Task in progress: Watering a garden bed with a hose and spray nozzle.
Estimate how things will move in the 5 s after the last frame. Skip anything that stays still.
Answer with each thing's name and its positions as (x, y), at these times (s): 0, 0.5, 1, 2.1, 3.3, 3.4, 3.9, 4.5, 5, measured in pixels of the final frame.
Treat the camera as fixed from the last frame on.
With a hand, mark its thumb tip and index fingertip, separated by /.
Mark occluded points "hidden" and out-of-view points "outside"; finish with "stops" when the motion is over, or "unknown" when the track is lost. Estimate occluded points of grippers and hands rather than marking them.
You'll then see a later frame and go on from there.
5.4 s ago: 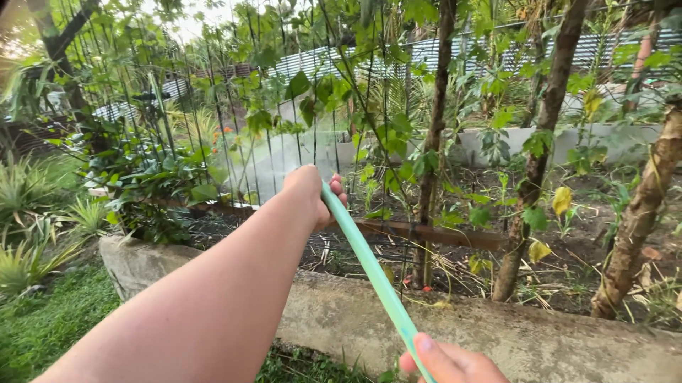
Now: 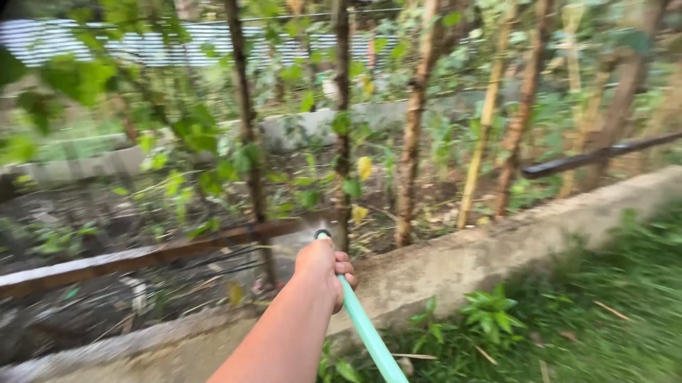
green garden hose with black spray nozzle: (357, 311) (454, 290) (440, 270) (388, 224) (385, 200) (382, 195) (369, 182) (357, 171) (329, 192)
left hand: (324, 239)/(332, 250) (420, 205)/(430, 208) (401, 182)/(407, 191) (326, 121)/(334, 130) (318, 104)/(328, 116) (316, 104)/(326, 115) (304, 103)/(313, 109) (308, 108)/(318, 116) (296, 119)/(307, 130)

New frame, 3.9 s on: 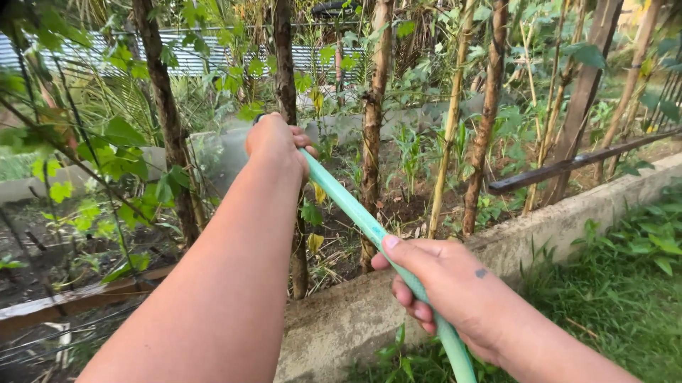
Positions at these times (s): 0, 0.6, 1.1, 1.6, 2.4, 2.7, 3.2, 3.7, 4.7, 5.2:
green garden hose with black spray nozzle: (341, 198) (331, 186) (305, 207) (289, 191) (275, 143) (280, 144) (282, 151) (278, 153) stops
left hand: (276, 121)/(285, 127) (281, 125)/(291, 133) (269, 136)/(281, 146) (248, 131)/(260, 143) (299, 174)/(314, 185) (300, 178)/(315, 190) (301, 185)/(312, 193) stops
right hand: (386, 241)/(378, 274) (342, 196)/(337, 222) (276, 129)/(272, 148) (245, 138)/(264, 139) (241, 98)/(240, 108) (249, 106)/(248, 115) (254, 108)/(250, 118) (248, 108)/(242, 118) unknown

